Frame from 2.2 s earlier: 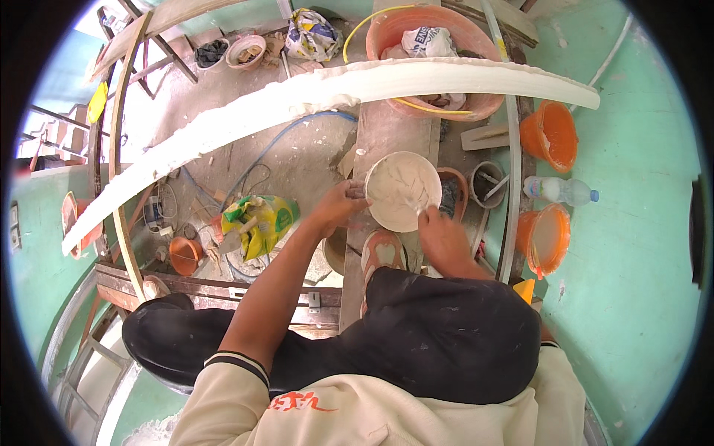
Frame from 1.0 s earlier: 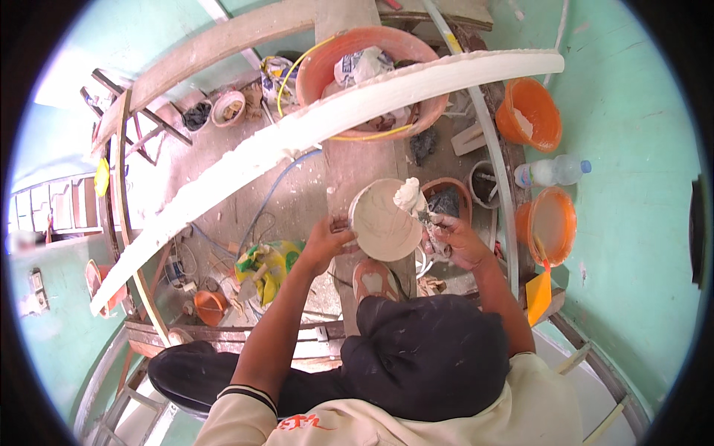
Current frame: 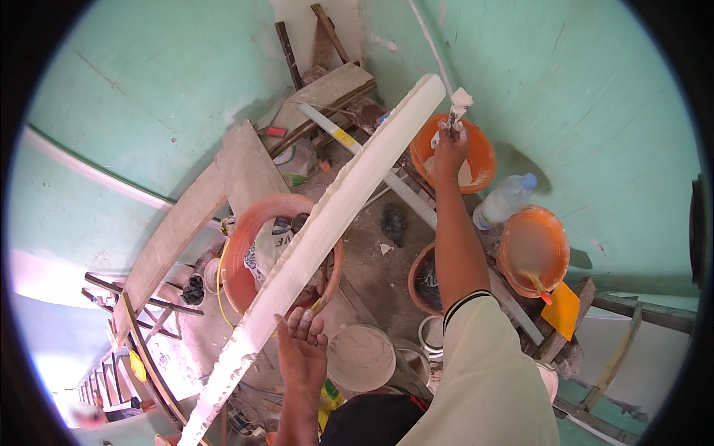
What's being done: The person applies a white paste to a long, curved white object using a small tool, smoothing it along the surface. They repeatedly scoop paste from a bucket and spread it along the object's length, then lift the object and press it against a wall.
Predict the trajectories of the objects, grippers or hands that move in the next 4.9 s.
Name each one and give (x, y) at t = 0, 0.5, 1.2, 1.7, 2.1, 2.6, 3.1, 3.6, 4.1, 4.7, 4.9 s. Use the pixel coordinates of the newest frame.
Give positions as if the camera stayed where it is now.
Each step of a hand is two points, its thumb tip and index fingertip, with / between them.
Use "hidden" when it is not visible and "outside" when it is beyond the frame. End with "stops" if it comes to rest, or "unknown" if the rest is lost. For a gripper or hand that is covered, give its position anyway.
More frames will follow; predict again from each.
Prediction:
small metal putty knife: (455, 116) (442, 121) (440, 124) (437, 117) (423, 147) (422, 134) (423, 157) (400, 171) (394, 167) (418, 141) (404, 158)
left hand: (277, 316)/(301, 310) (271, 315)/(293, 311) (268, 314)/(293, 309) (268, 314)/(293, 310) (267, 314)/(294, 309) (263, 314)/(294, 309) stops
right hand: (443, 124)/(447, 122) (430, 127)/(434, 127) (426, 129)/(432, 127) (426, 124)/(431, 123) (413, 155)/(420, 151) (412, 141)/(420, 144) (409, 166)/(420, 167) (392, 187)/(401, 186) (397, 181)/(390, 178) (406, 165)/(421, 157) (391, 177)/(404, 172)

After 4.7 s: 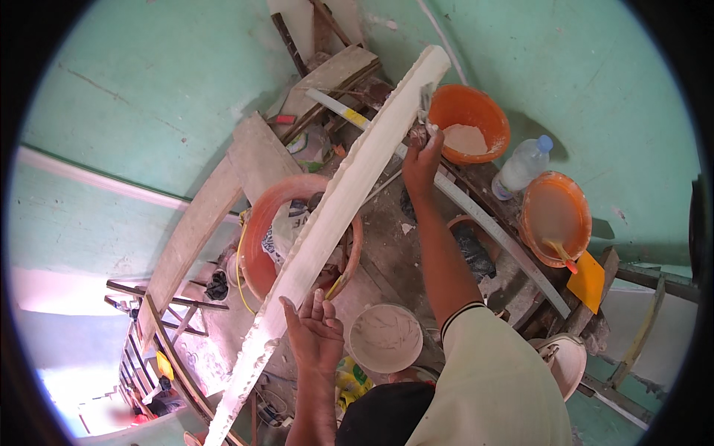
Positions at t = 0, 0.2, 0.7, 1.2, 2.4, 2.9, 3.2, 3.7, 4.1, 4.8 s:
small metal putty knife: (424, 114) (412, 132) (400, 166) (399, 314) (405, 318) (399, 332) (405, 305) (420, 158) (399, 161) (385, 183)
small white tub of paste: (386, 338) (386, 338) (386, 338) (386, 338) (365, 331) (372, 329) (376, 338) stops
left hand: (280, 299)/(315, 292) (279, 299)/(314, 292) (279, 299)/(317, 288) (357, 359)/(356, 350) (369, 362)/(344, 339) (359, 360)/(356, 341) (364, 359)/(361, 346) (317, 341)/(319, 331) (322, 345)/(325, 336) (319, 343)/(322, 330)
right hand: (414, 138)/(429, 129) (401, 152)/(413, 146) (400, 184)/(396, 179) (418, 317)/(412, 306) (425, 324)/(419, 317) (415, 333)/(413, 340) (417, 311)/(407, 312) (412, 178)/(413, 166) (390, 179)/(393, 168) (383, 201)/(386, 191)

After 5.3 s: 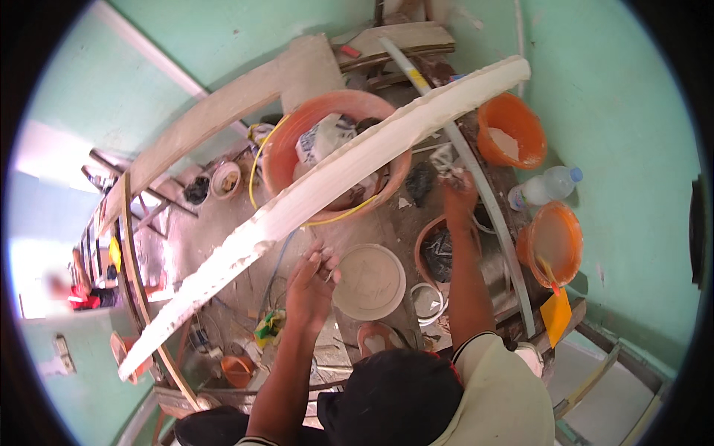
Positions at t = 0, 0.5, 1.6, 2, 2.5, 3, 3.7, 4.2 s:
small metal putty knife: (446, 165) (431, 206) (381, 256) (368, 281) (367, 298) (395, 276) (414, 243) (446, 168)
small white tub of paste: (368, 282) (368, 282) (364, 271) (349, 255) (359, 259) (375, 283) stops
left hand: (314, 256)/(322, 243) (320, 286)/(318, 278) (343, 286)/(332, 258) (337, 289)/(317, 259) (353, 302)/(326, 269) (352, 299)/(349, 286) (231, 288)/(258, 229) (221, 304)/(249, 243)
right hand: (443, 178)/(450, 172) (430, 230)/(432, 218) (403, 283)/(396, 273) (388, 296)/(380, 283) (380, 302)/(374, 307) (409, 284)/(400, 283) (425, 259)/(410, 249) (437, 189)/(439, 173)

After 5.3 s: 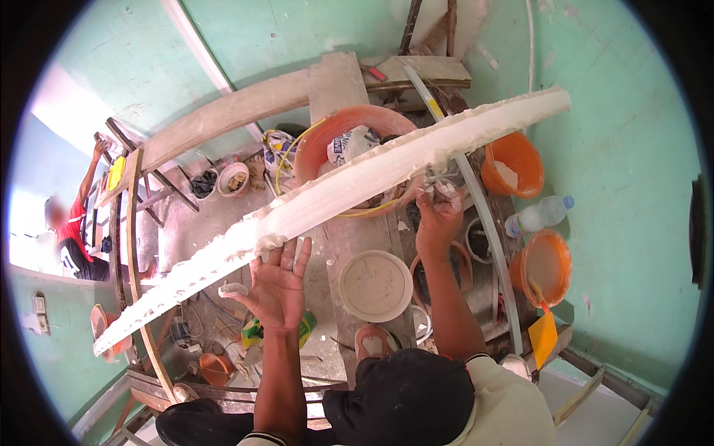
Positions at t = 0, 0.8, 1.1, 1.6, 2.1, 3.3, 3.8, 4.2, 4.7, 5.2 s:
small metal putty knife: (438, 178) (397, 198) (357, 234) (437, 178) (460, 176) (335, 217) (402, 271) (400, 291) (388, 294) (388, 308)
small white tub of paste: (375, 287) (375, 287) (375, 287) (375, 287) (375, 287) (375, 287) (375, 287) (375, 287) (376, 286) (391, 290)
long white plaster molding: (268, 225) (260, 229) (262, 229) (267, 225) (268, 225) (260, 229) (274, 223) (279, 224) (285, 220) (285, 220)
left hand: (218, 297)/(260, 229) (209, 305)/(256, 229) (209, 307)/(255, 227) (212, 305)/(258, 226) (209, 303)/(255, 227) (215, 303)/(261, 225) (235, 272)/(276, 220) (243, 268)/(278, 220) (346, 303)/(341, 291) (362, 305)/(360, 298)
right hand: (417, 195)/(431, 184) (387, 222)/(381, 211) (361, 249)/(354, 241) (426, 195)/(440, 188) (451, 187)/(468, 186) (347, 237)/(339, 231) (413, 286)/(410, 279) (417, 301)/(416, 290) (405, 316)/(399, 304) (404, 330)/(399, 316)

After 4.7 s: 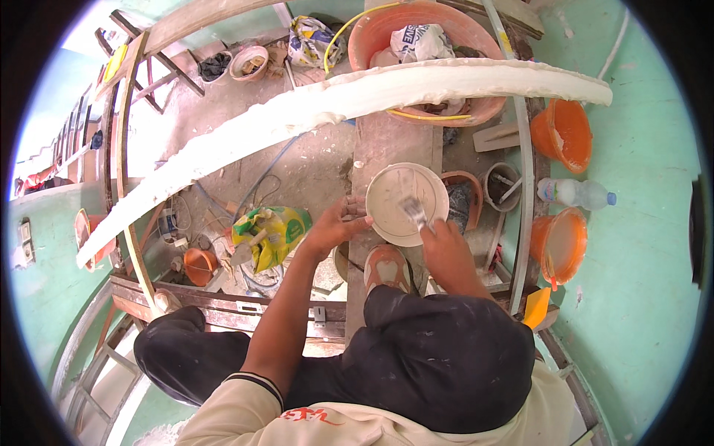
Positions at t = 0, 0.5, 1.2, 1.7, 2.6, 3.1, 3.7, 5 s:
small metal putty knife: (417, 216) (413, 232) (449, 208) (442, 186) (430, 213) (439, 171) (441, 136) (376, 143)
small white tub of paste: (407, 204) (421, 212) (412, 175) (421, 173) (412, 192) (399, 203) stops
long white plaster molding: (321, 103) (321, 103) (321, 103) (321, 103) (321, 103) (299, 111) (306, 108) (288, 120)
left hand: (369, 216)/(363, 200) (385, 222)/(382, 212) (377, 208)/(370, 162) (386, 212)/(378, 164) (375, 211)/(374, 187) (251, 170)/(292, 122) (214, 188)/(273, 109) (210, 202)/(279, 118)
right hand: (430, 246)/(426, 231) (426, 261)/(424, 244) (454, 227)/(453, 217) (446, 226)/(449, 209) (445, 231)/(432, 224) (439, 203)/(428, 180) (425, 155)/(435, 129) (381, 162)/(388, 152)

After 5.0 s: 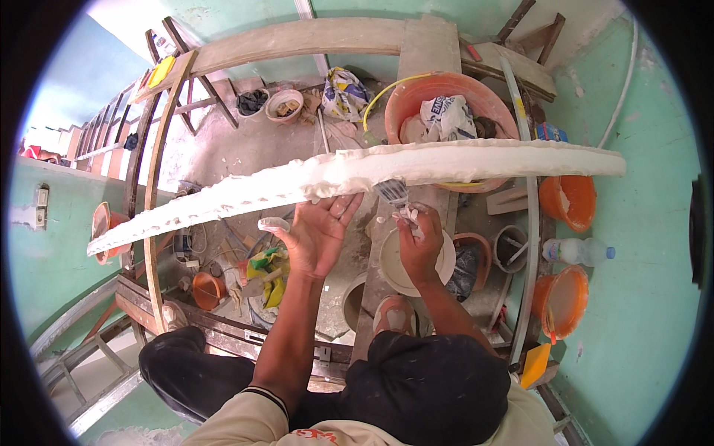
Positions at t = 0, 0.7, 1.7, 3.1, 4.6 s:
small metal putty knife: (399, 203) (422, 204) (501, 206) (530, 182) (588, 186)
right hand: (402, 220)/(409, 212) (432, 226)/(435, 220) (489, 221)/(500, 216) (525, 198)/(525, 186) (577, 194)/(574, 188)

